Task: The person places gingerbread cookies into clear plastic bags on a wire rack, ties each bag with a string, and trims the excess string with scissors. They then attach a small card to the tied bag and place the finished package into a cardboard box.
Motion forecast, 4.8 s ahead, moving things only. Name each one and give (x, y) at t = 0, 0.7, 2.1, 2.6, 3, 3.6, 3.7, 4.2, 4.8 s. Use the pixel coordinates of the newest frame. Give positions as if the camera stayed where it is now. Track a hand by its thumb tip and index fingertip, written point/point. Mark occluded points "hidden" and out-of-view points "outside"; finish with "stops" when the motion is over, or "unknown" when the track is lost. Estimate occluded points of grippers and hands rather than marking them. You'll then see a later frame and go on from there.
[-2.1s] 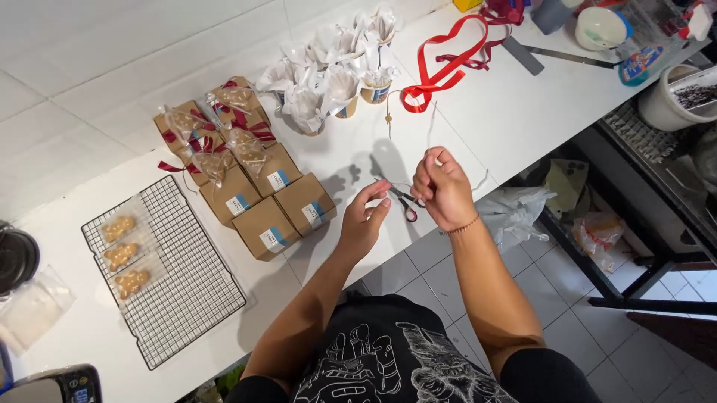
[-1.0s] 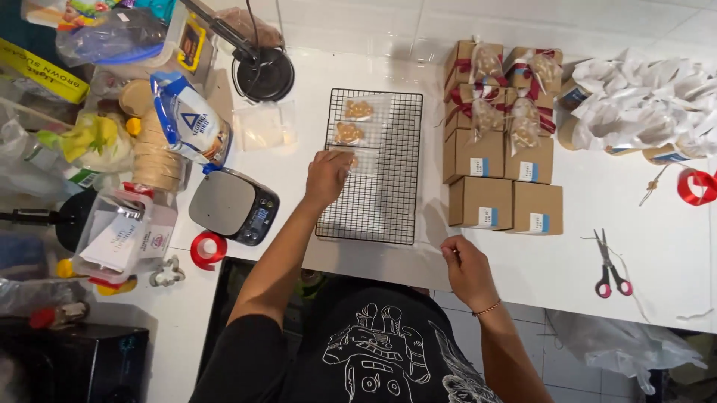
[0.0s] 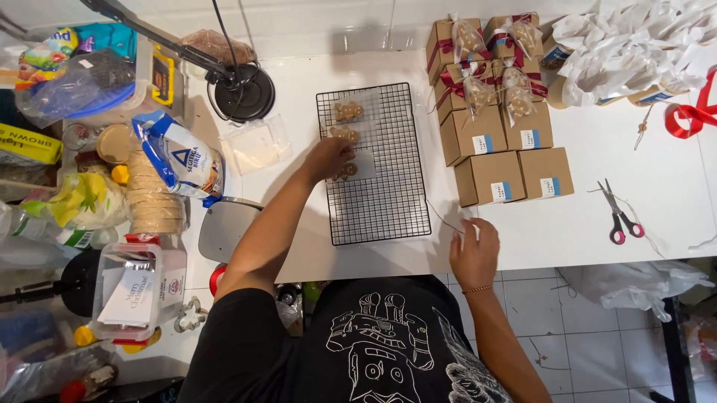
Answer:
gingerbread cookie in clear bag: (346, 170) (383, 211) (398, 216) (391, 223) (391, 222) (393, 217) (393, 217) (379, 223) (376, 234)
piece of twine: (450, 226) (473, 244) (473, 244) (473, 244) (473, 244) (457, 230) (455, 228) (443, 218) (412, 216)
left hand: (353, 154)/(351, 158) (366, 195)/(368, 198) (384, 216)/(379, 215) (375, 215)/(382, 215) (377, 211)/(380, 213) (384, 200)/(382, 200) (383, 199)/(382, 199) (373, 209)/(376, 211) (369, 217)/(369, 216)
right hand: (459, 233)/(461, 222) (397, 199)/(386, 199) (410, 210)/(402, 204) (401, 218)/(392, 211) (398, 209)/(388, 212) (390, 198)/(388, 199) (391, 200)/(388, 200) (452, 221)/(458, 212) (415, 204)/(414, 211)

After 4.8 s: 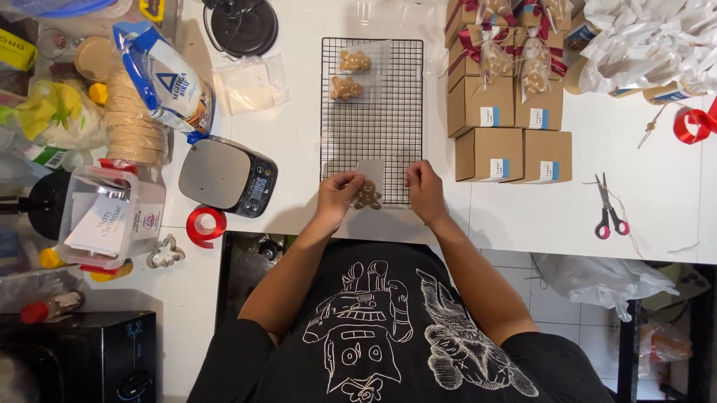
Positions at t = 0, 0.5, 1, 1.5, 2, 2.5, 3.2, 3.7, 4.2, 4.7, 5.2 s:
piece of twine: (407, 177) (372, 175) (376, 167) (374, 167) (372, 169) (381, 173) (369, 166) stops
left hand: (362, 176)/(363, 174) (370, 175)/(369, 174) (368, 168)/(366, 167) (370, 172)/(368, 167) (366, 169)/(362, 165) (363, 169)/(361, 165) (364, 167)/(363, 165) (370, 163)/(368, 160) (373, 165)/(366, 160) (369, 168)/(369, 163) (364, 170)/(366, 171)
right hand: (411, 169)/(409, 176) (393, 174)/(376, 173) (382, 167)/(380, 166) (379, 168)/(378, 169) (378, 169)/(379, 168) (397, 183)/(388, 173) (373, 159)/(374, 159) (371, 162)/(371, 161) stops

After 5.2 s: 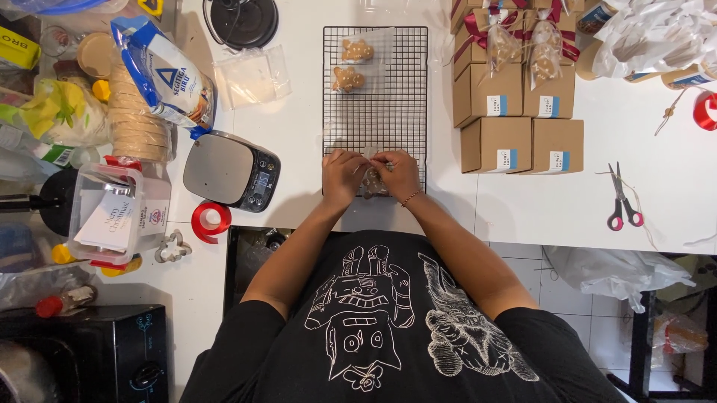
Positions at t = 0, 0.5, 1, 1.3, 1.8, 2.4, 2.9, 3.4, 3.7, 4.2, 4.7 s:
gingerbread cookie in clear bag: (372, 179) (373, 180) (373, 178) (373, 178) (375, 179) (379, 180) (380, 182) (383, 182) (384, 179) (391, 178) (406, 175)
piece of twine: (370, 161) (372, 163) (371, 160) (371, 161) (370, 162) (374, 168) (378, 171) (380, 171) (384, 168) (398, 166) (422, 170)
left hand: (367, 164)/(370, 165) (368, 164)/(368, 164) (367, 165)/(367, 165) (366, 163)/(367, 163) (365, 163)/(367, 163) (361, 165)/(362, 170) (347, 169)/(347, 175) (342, 165)/(344, 168) (348, 159)/(349, 161) (385, 175)/(395, 153) (406, 157)/(412, 151)
right hand: (370, 159)/(372, 159) (374, 160)/(379, 166) (369, 158)/(372, 157) (370, 159)/(371, 161) (371, 167)/(371, 164) (381, 167)/(385, 168) (394, 168)/(399, 171) (402, 173)/(410, 177) (408, 168)/(413, 175) (415, 151)/(414, 155) (437, 170)/(439, 168)

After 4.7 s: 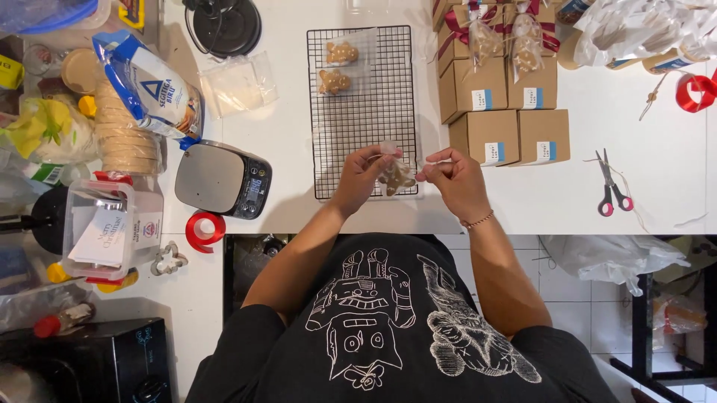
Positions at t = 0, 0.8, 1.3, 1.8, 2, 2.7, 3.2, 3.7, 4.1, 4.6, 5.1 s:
gingerbread cookie in clear bag: (394, 174) (483, 191) (521, 179) (459, 177) (456, 179) (524, 169) (599, 193) (641, 221) (613, 180) (479, 84) (475, 87)
piece of twine: (410, 168) (504, 181) hidden hidden hidden (542, 166) (628, 193) (675, 225) (641, 183) hidden hidden
black and pink scissors: (609, 184) (609, 184) (610, 186) (618, 190) (632, 186) (594, 210) (635, 224) (661, 259) (647, 241) (597, 201) (594, 195)
left hand: (393, 155)/(399, 150) (501, 188)/(503, 187) (542, 174)/(543, 171) (469, 171)/(463, 161) (464, 166)/(459, 160) (542, 158)/(544, 152) (645, 180)/(643, 177) (694, 217)/(698, 218) (650, 165)/(651, 163) (474, 65)/(471, 67) (444, 74)/(441, 64)
right hand: (425, 167)/(427, 164) (509, 176)/(509, 175) (610, 211)/(609, 204) (629, 210)/(625, 201) (643, 196)/(635, 198) (583, 235)/(581, 216) (625, 248)/(629, 227) (643, 278)/(653, 263) (632, 251)/(634, 252) (585, 226)/(601, 222) (592, 217)/(610, 211)

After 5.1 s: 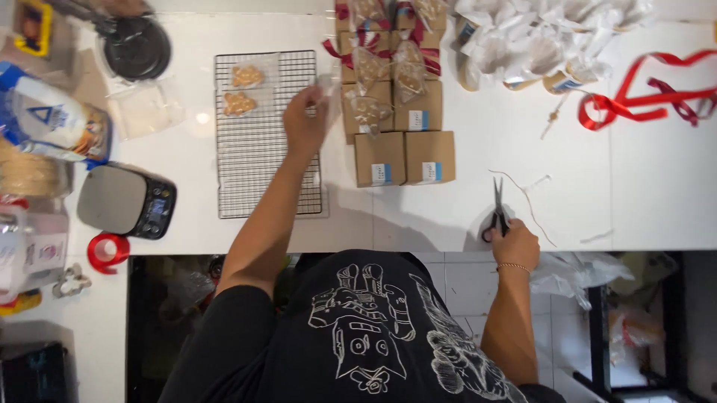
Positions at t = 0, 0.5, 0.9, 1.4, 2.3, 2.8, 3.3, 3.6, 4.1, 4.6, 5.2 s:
gingerbread cookie in clear bag: (240, 104) (240, 104) (240, 104) (240, 104) (249, 105) (243, 113) (245, 113) (245, 117) (262, 134) (288, 180) (277, 181)
piece of twine: (527, 198) (529, 191) (530, 207) (397, 218) (119, 241) (106, 223) (110, 228) (113, 236) (138, 227) (190, 240) (141, 250)
left hand: (324, 99)/(318, 89) (243, 188)/(239, 184) (224, 193)/(223, 188) (272, 189)/(277, 180) (126, 245)/(141, 247) (113, 225)/(126, 229) (116, 234)/(129, 239) (118, 241)/(131, 246) (149, 233)/(162, 236) (168, 222)/(158, 206) (179, 205)/(142, 196)
right hand: (492, 233)/(510, 227) (532, 208)/(536, 210) (535, 203)/(540, 197) (432, 178)/(421, 184) (259, 96)/(263, 89) (256, 106)/(257, 103) (254, 118)/(256, 117) (249, 119)/(252, 114) (265, 129)/(262, 127) (267, 164)/(269, 166) (264, 176)/(265, 159)

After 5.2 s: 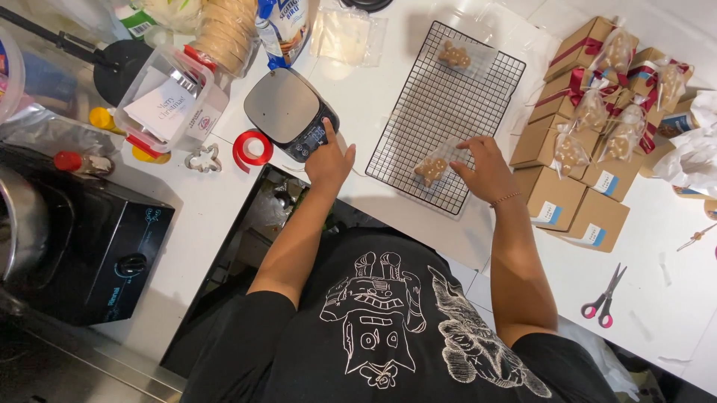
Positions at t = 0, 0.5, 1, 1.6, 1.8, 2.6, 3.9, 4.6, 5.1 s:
piece of twine: (356, 172) (356, 172) (356, 172) (356, 172) (356, 172) hidden (459, 146) (453, 155) (448, 153)
left hand: (353, 147)/(324, 121) (356, 148)/(328, 129) (361, 139)/(325, 124) (358, 140)/(325, 127) (357, 138)/(324, 125) (407, 214)/(417, 199) (447, 128)/(451, 129) (442, 143)/(442, 141) (438, 141)/(436, 141)
right hand: (452, 164)/(457, 148) (452, 188)/(458, 175) (454, 187)/(458, 174) (457, 189)/(461, 176) (458, 192)/(462, 177) (414, 219)/(416, 184) (473, 158)/(474, 154) (471, 167)/(466, 161) (467, 173)/(460, 170)

